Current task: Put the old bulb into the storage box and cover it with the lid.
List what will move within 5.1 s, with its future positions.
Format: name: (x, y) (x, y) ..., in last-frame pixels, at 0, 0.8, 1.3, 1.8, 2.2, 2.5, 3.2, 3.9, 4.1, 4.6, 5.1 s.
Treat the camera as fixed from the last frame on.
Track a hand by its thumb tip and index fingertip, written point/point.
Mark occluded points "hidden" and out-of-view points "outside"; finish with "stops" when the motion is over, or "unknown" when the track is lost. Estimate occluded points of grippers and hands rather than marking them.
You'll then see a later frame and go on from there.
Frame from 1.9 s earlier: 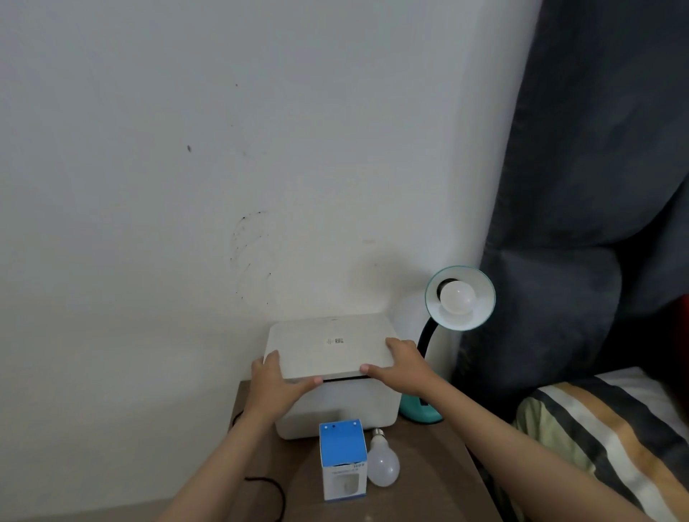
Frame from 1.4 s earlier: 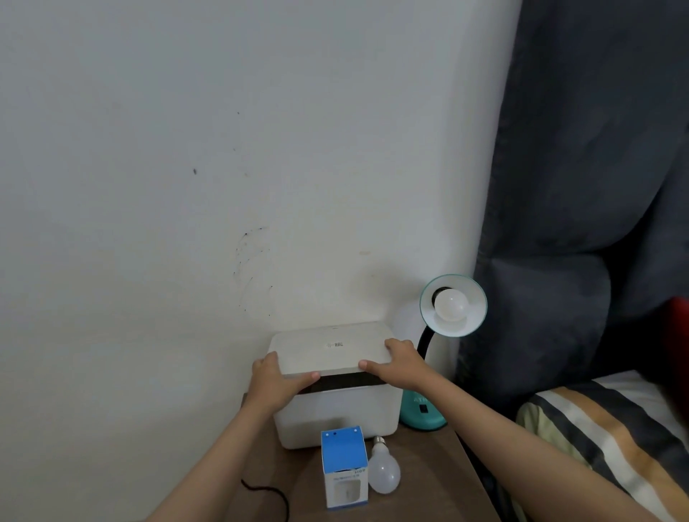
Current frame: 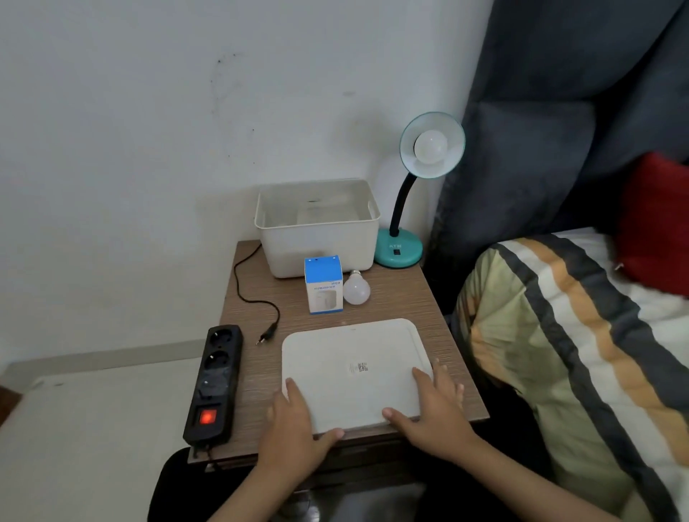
white storage box lid: (356, 371) (353, 345) (353, 345) (353, 345) (353, 345) (353, 345) (359, 369) (322, 200) (318, 192) (315, 197) (317, 200)
white light bulb: (356, 288) (354, 288) (368, 204) (332, 203) (335, 196) (332, 197) (332, 197) hidden hidden hidden hidden
left hand: (346, 423)/(288, 374) (297, 220)/(249, 215) (297, 218)/(263, 221) (295, 218)/(262, 221) (297, 218)/(263, 221) (294, 214)/(258, 220) (331, 395)/(303, 379) (287, 213)/(270, 212) (286, 201)/(271, 204) (288, 205)/(273, 201) (290, 210)/(275, 196)
right hand: (386, 407)/(414, 364) (347, 296)/(354, 273) (367, 218)/(373, 193) (333, 204)/(334, 186) (344, 193)/(345, 178) (354, 227)/(354, 209) (394, 381)/(410, 349) (354, 216)/(368, 200) (343, 203)/(357, 193) (340, 205)/(354, 193) (340, 206)/(355, 198)

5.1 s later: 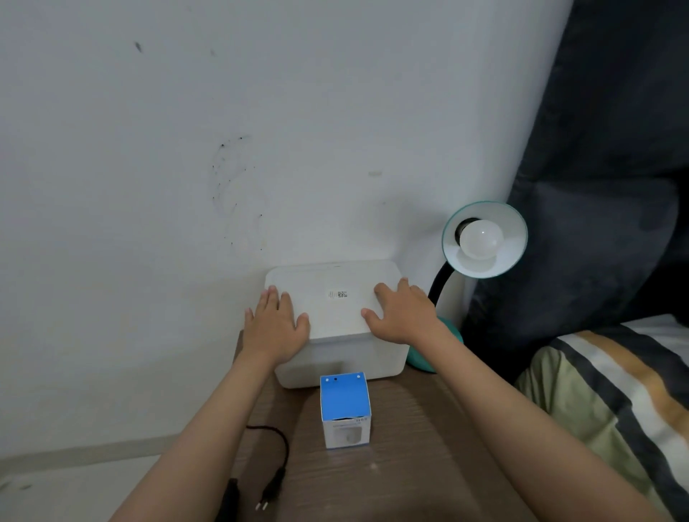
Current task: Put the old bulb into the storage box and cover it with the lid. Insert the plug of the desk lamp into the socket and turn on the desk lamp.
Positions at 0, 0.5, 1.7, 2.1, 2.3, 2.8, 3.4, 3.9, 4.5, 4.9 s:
black lamp plug with cord: (272, 488) (272, 488) (263, 503) (229, 486) (215, 500) (193, 521) stops
left hand: (303, 312)/(284, 290) (307, 312)/(284, 291) outside outside outside outside outside stops
right hand: (366, 307)/(383, 292) (369, 308)/(379, 288) (265, 485)/(263, 477) (230, 476)/(240, 457) (216, 477)/(229, 465) (194, 515)/(200, 503) (196, 510)/(203, 501) (199, 508)/(205, 503) (200, 512)/(207, 499) (199, 514)/(210, 497)

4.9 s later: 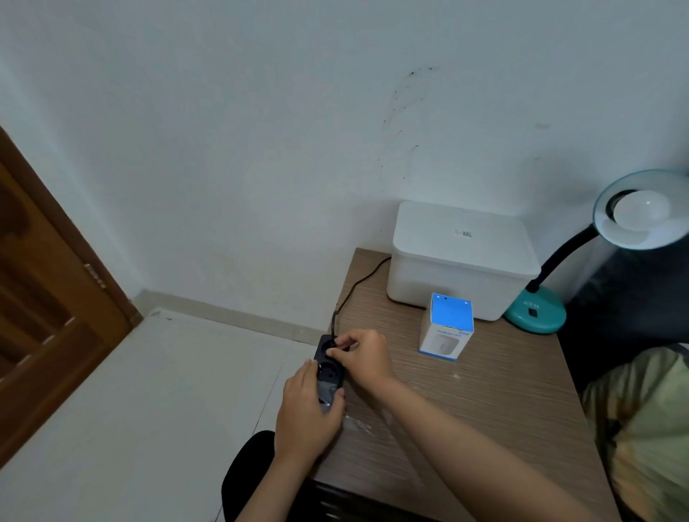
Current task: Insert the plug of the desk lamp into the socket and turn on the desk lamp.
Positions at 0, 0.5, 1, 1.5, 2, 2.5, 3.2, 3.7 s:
black lamp plug with cord: (334, 344) (344, 344) (355, 344) hidden hidden hidden hidden hidden
left hand: (340, 392)/(315, 360) (353, 370)/(327, 352) (564, 296)/(548, 260) (549, 335)/(557, 306) (528, 356)/(513, 328) (524, 360)/(506, 331) (524, 359)/(507, 331) (524, 357)/(511, 328)
right hand: (327, 350)/(335, 344) (402, 387)/(398, 390) (536, 339)/(531, 332) (535, 328)/(538, 315) (536, 327)/(538, 311) (538, 329)/(535, 314) (537, 328)/(538, 310) (535, 328)/(537, 308)

